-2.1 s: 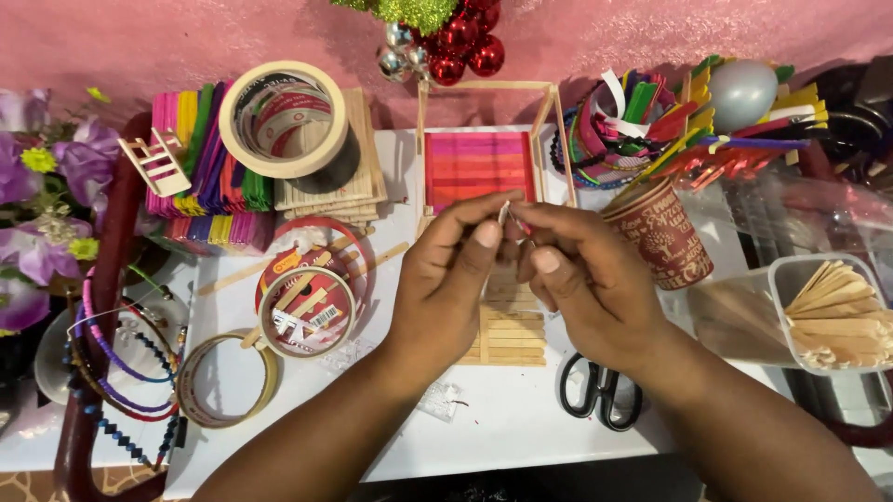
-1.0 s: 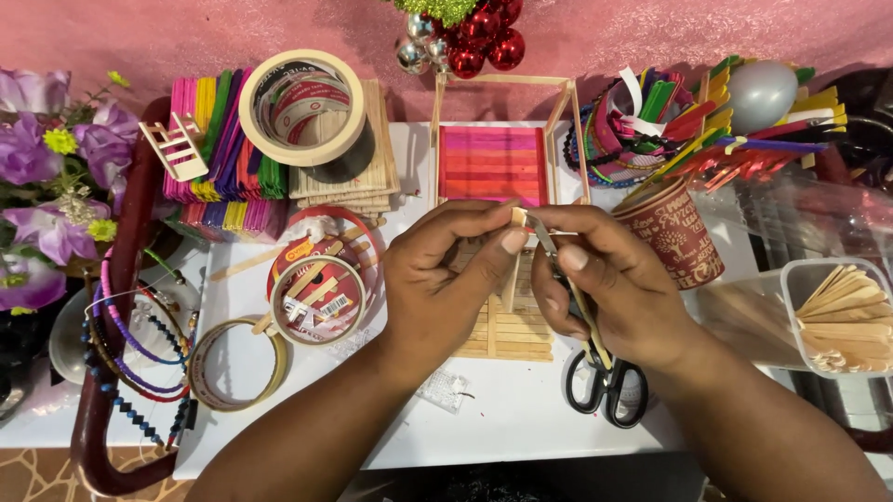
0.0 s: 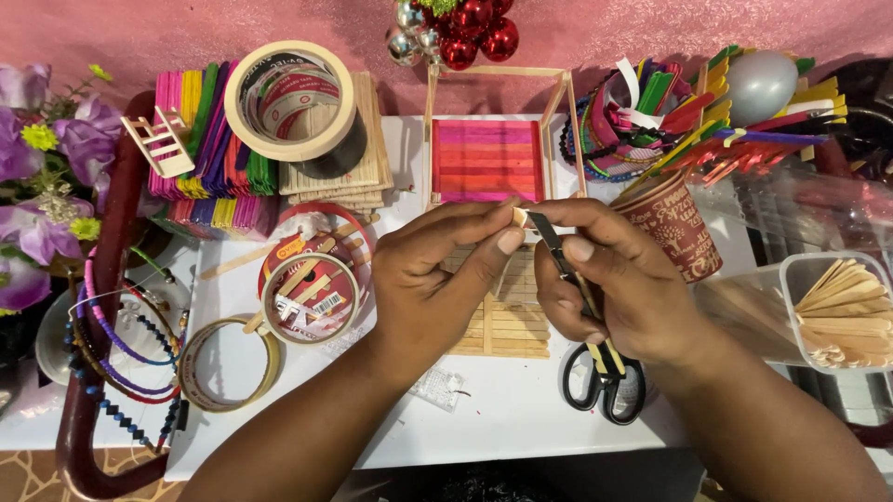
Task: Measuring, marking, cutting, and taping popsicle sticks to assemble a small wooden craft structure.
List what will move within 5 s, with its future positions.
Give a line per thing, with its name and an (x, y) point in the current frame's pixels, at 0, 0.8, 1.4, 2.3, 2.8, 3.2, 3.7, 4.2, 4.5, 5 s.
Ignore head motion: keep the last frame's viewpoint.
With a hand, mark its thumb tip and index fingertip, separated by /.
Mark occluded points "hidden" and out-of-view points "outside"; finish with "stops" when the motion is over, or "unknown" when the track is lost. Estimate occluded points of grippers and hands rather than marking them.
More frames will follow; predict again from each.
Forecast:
taped wooden popsicle stick: (505, 268) (526, 228) (523, 226) (514, 273) (520, 271) (524, 226) (523, 226) (525, 228) (526, 229) (462, 267)
yellow craft knife: (576, 289) (588, 293) (582, 294) (595, 294) (586, 294) (591, 295) (590, 295) (592, 296) (591, 295) (578, 289)
right hand: (577, 249)/(536, 214) (581, 251)/(541, 217) (582, 263)/(537, 217) (588, 260)/(536, 221) (582, 260)/(535, 222) (580, 262)/(532, 224) (583, 262)/(533, 225) (586, 260)/(539, 224) (585, 263)/(538, 227) (573, 276)/(532, 231)

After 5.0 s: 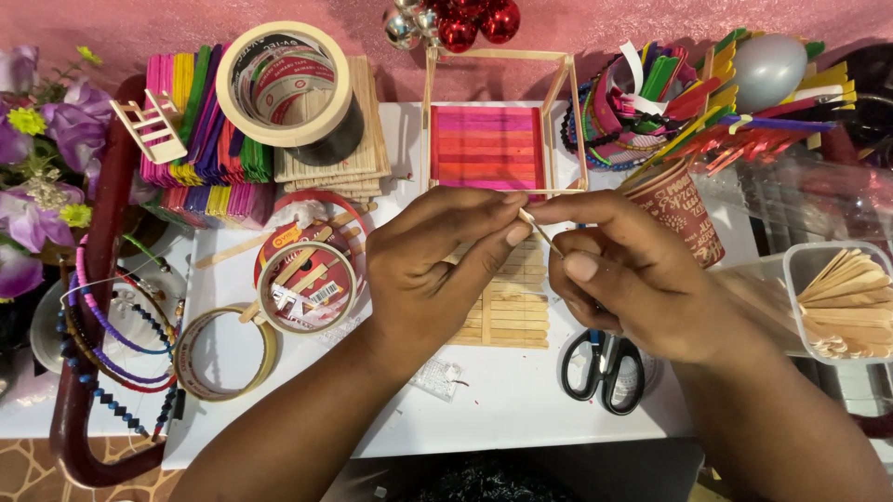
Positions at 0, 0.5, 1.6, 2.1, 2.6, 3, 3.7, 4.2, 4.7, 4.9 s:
taped wooden popsicle stick: (460, 254) (460, 253) (452, 250) (461, 244) (457, 250) (456, 248) (459, 250) (462, 254) (551, 247) (553, 247)
yellow craft knife: (579, 276) (594, 284) (564, 257) (597, 284) (598, 289) (598, 288) (591, 283) (602, 242) (628, 247) (626, 245)
white tape backing strip: hidden hidden (510, 210) (519, 214) (525, 216) (525, 215) (526, 219) (531, 221) (558, 246) (558, 245)
left hand: (519, 230)/(516, 202) (520, 226)/(515, 193) (503, 219)/(511, 197) (511, 231)/(511, 204) (520, 229)/(514, 204) (519, 227)/(514, 203) (521, 236)/(514, 204) (519, 240)/(519, 210) (550, 257)/(555, 237) (547, 259)/(555, 235)
right hand: (574, 263)/(533, 217) (586, 249)/(537, 210) (565, 254)/(524, 215) (584, 252)/(531, 210) (582, 255)/(534, 217) (581, 251)/(535, 216) (579, 262)/(533, 222) (583, 260)/(544, 222) (563, 252)/(572, 254) (566, 245)/(571, 251)

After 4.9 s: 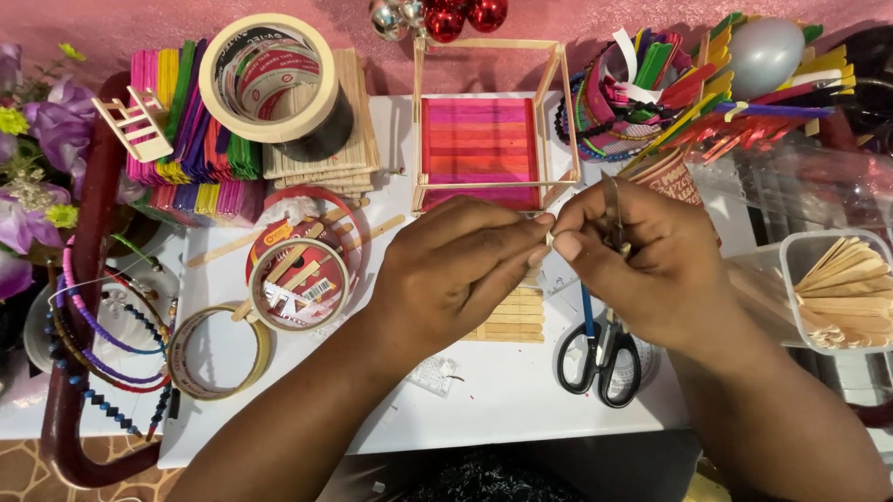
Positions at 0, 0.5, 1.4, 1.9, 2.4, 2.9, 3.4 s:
taped wooden popsicle stick: (544, 240) (540, 240) (344, 227) (436, 285) (489, 309) (500, 323) (502, 333)
yellow craft knife: (618, 237) (623, 239) (683, 262) (622, 262) (613, 254) stops
white tape backing strip: (550, 238) (557, 237) (624, 229) (595, 250) (585, 245) stops
left hand: (538, 252)/(546, 228) (537, 252)/(542, 224) (221, 237)/(223, 205) (357, 269)/(366, 237) (420, 288)/(427, 264) (439, 302)/(446, 280) (445, 315)/(454, 295)
right hand: (559, 238)/(564, 244) (569, 233)/(576, 241) (655, 256)/(662, 248) (618, 269)/(628, 246) (544, 320)/(500, 333) (535, 327)/(493, 345) (540, 347)/(534, 353)

